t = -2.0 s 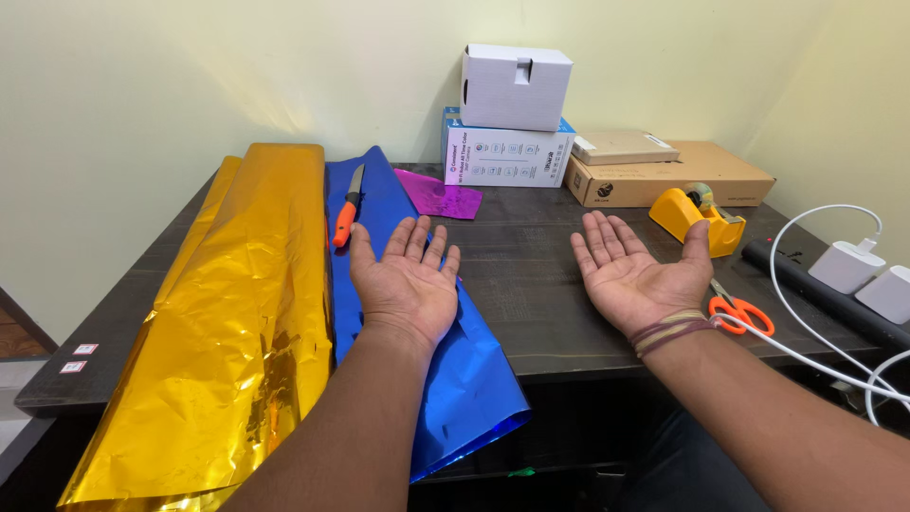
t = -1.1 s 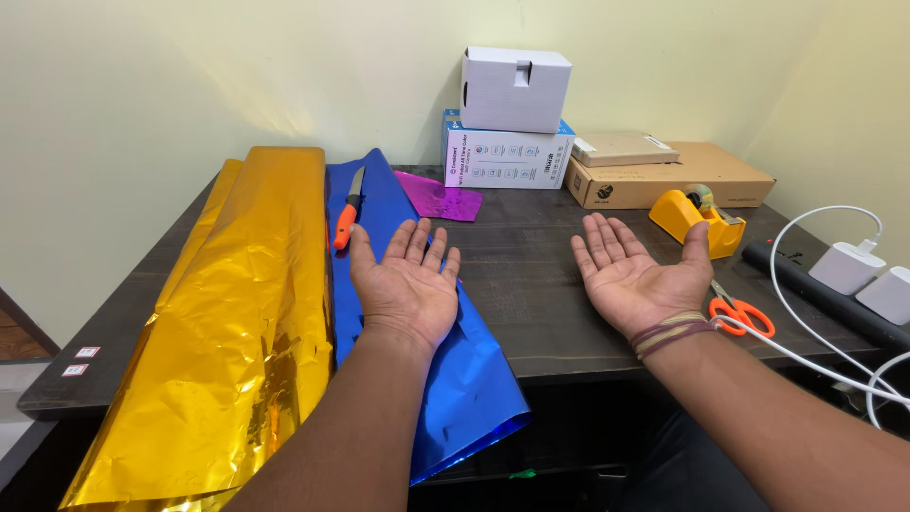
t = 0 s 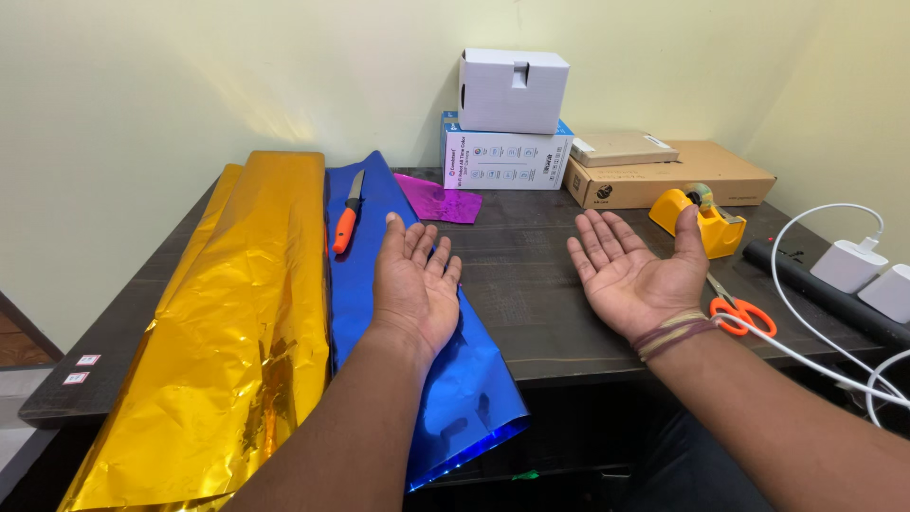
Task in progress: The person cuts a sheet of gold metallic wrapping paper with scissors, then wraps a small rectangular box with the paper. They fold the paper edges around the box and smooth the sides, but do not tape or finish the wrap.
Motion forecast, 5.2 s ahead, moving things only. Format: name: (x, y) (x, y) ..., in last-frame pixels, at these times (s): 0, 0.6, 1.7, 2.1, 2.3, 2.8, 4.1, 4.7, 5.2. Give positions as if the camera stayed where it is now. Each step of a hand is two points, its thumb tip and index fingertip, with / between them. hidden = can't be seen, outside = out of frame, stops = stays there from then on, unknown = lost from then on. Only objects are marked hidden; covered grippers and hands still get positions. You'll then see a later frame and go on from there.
knife with orange handle: (350, 213) (350, 213) (350, 213) (350, 213) (350, 213) (350, 213) (334, 192) (387, 183) (416, 192)
left hand: (388, 216)/(422, 227) (377, 203)/(424, 211) (461, 197)/(465, 206) (459, 197)/(468, 209) (460, 202)/(468, 213) (436, 218)/(436, 228) (332, 194)/(335, 199) (388, 179)/(389, 179) (411, 198)/(413, 196)
right hand: (699, 204)/(602, 212) (666, 196)/(607, 207) (708, 278)/(713, 268) (678, 266)/(677, 254) (669, 257)/(669, 246) (643, 241)/(642, 240) (554, 271)/(563, 249) stops

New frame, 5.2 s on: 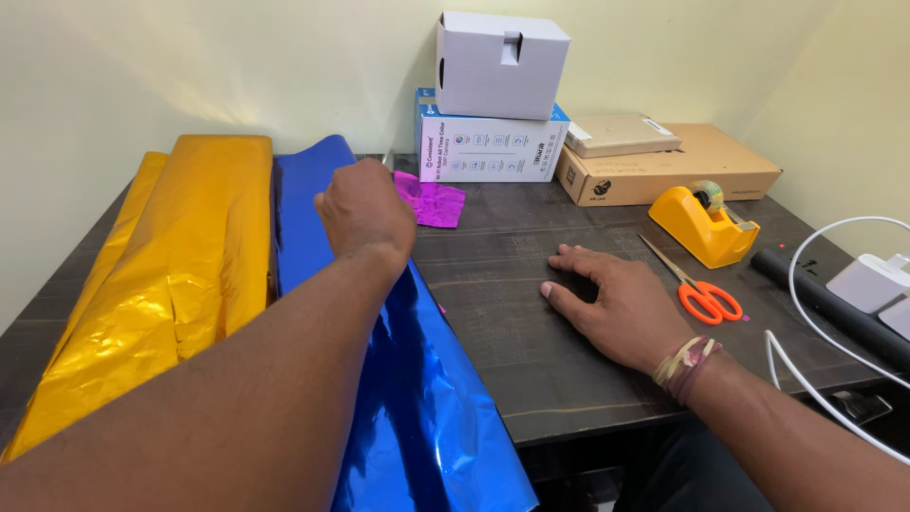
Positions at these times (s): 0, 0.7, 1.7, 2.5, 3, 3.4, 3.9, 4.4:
plain white cardboard box: (502, 67) (502, 67) (502, 67) (548, 63) (624, 83) (639, 110) (649, 109) (649, 109)
left hand: (384, 200)/(386, 197) (425, 184)/(409, 193) (433, 128)/(405, 72) (509, 123)/(501, 75) (580, 157)/(565, 97) (602, 185)/(578, 114) (580, 188)/(564, 115) (471, 164)/(426, 94)
right hand: (548, 293)/(554, 263) (553, 275)/(567, 255) (533, 122)/(566, 97) (568, 131)/(579, 103) (645, 147)/(676, 109) (664, 170)/(691, 128) (659, 170)/(695, 138) (566, 171)/(577, 137)

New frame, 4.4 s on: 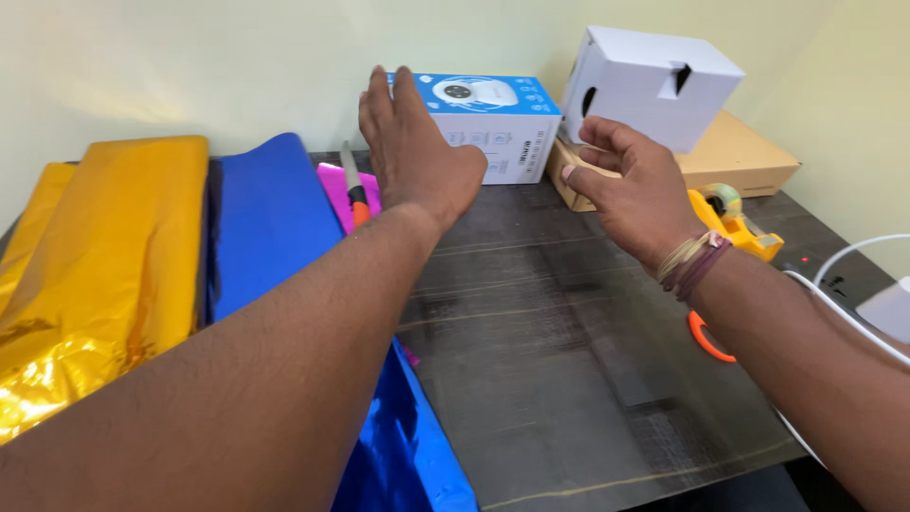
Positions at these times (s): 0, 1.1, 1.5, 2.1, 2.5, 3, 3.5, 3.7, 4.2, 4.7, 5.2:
blue and white camera box: (481, 128) (472, 134) (477, 141) (513, 187) (538, 239) (536, 264) (526, 273) (521, 266) (527, 263) (529, 269) (547, 273)
left hand: (453, 161)/(397, 70) (423, 178)/(422, 149) (423, 181)/(418, 155) (433, 236)/(423, 192) (438, 295)/(432, 238) (443, 327)/(397, 238) (459, 317)/(426, 215) (469, 313)/(409, 213) (508, 357)/(454, 269) (539, 387)/(469, 277) (521, 369)/(464, 270)
right hand: (569, 172)/(583, 128) (537, 185)/(550, 137) (544, 192)/(544, 165) (602, 246)/(604, 194) (643, 300)/(643, 235) (641, 324)/(640, 255) (663, 327)/(648, 290) (640, 333)/(631, 303) (641, 333)/(662, 242) (627, 343)/(634, 268) (617, 351)/(619, 288)

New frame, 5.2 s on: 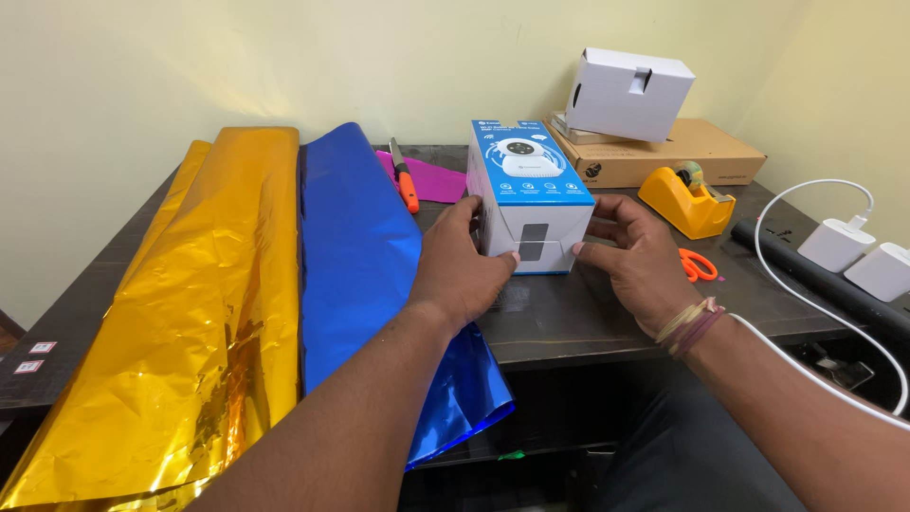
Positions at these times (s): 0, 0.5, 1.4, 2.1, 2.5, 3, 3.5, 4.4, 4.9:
gold metallic wrapping paper: (206, 306) (206, 306) (206, 306) (166, 302) (254, 268) (257, 288) (295, 297) (327, 305) (373, 299)
left hand: (514, 256)/(477, 200) (515, 259)/(488, 205) (448, 206)/(448, 185) (290, 239)/(278, 235) (341, 198)/(325, 187) (312, 268)/(197, 217) (290, 192)/(253, 159) (383, 253)/(332, 260) (328, 230)/(296, 199)
right hand: (576, 246)/(577, 210) (569, 247)/(586, 206) (567, 244)/(583, 256) (547, 268)/(556, 274) (542, 276)/(553, 280) (540, 280)/(550, 284) (542, 277)/(552, 280) (554, 258)/(573, 269) (574, 239)/(613, 224)

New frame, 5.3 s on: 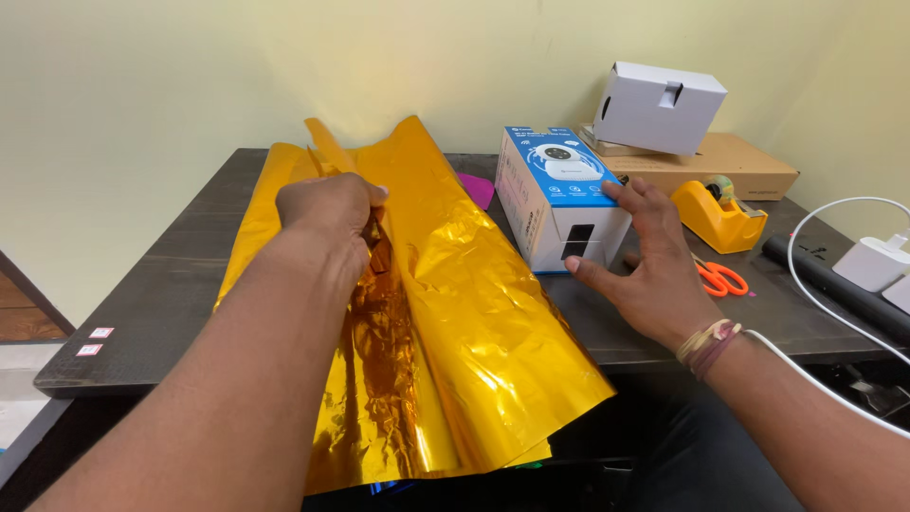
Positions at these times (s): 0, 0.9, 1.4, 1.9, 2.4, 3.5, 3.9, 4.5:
blue and white camera box: (566, 196) (595, 198) (588, 180) (595, 178) (595, 178) (594, 195) (580, 178) (561, 157)
gold metallic wrapping paper: (398, 306) (389, 303) (390, 301) (395, 301) (415, 294) (390, 306) (379, 305) (377, 302)
left hand: (379, 187)/(359, 184) (429, 238)/(403, 227) (418, 246)/(401, 224) (451, 262)/(416, 229) (406, 269)/(400, 239) (450, 277)/(443, 270) stops
right hand: (574, 266)/(614, 183) (593, 235)/(665, 194) (560, 263)/(588, 231) (539, 284)/(560, 241) (644, 208)/(634, 199) (618, 229)/(647, 189) (582, 224)/(620, 163) (567, 218)/(577, 177)

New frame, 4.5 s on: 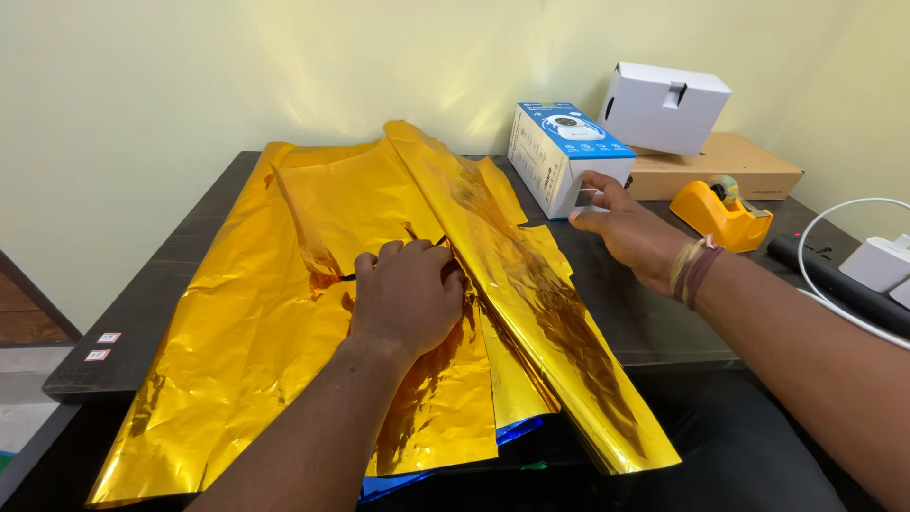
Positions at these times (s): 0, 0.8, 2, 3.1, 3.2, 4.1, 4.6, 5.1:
blue and white camera box: (569, 158) (549, 105) (549, 105) (549, 105) (549, 105) hidden hidden hidden
gold metallic wrapping paper: (384, 302) (386, 302) (429, 279) (394, 254) (394, 255) (403, 248) stops
left hand: (454, 276)/(448, 267) (455, 277)/(450, 267) (440, 262)/(412, 253) (463, 274)/(432, 250) (455, 272)/(435, 255) (459, 287)/(458, 255) (465, 294)/(454, 252) (467, 289)/(450, 261)
right hand: (573, 219)/(583, 178) (522, 279)/(548, 244) (660, 171)/(668, 140) (649, 212)/(686, 220) (647, 223)/(674, 239) (568, 281)/(571, 257) (569, 272)/(578, 266) (594, 263)/(595, 252)

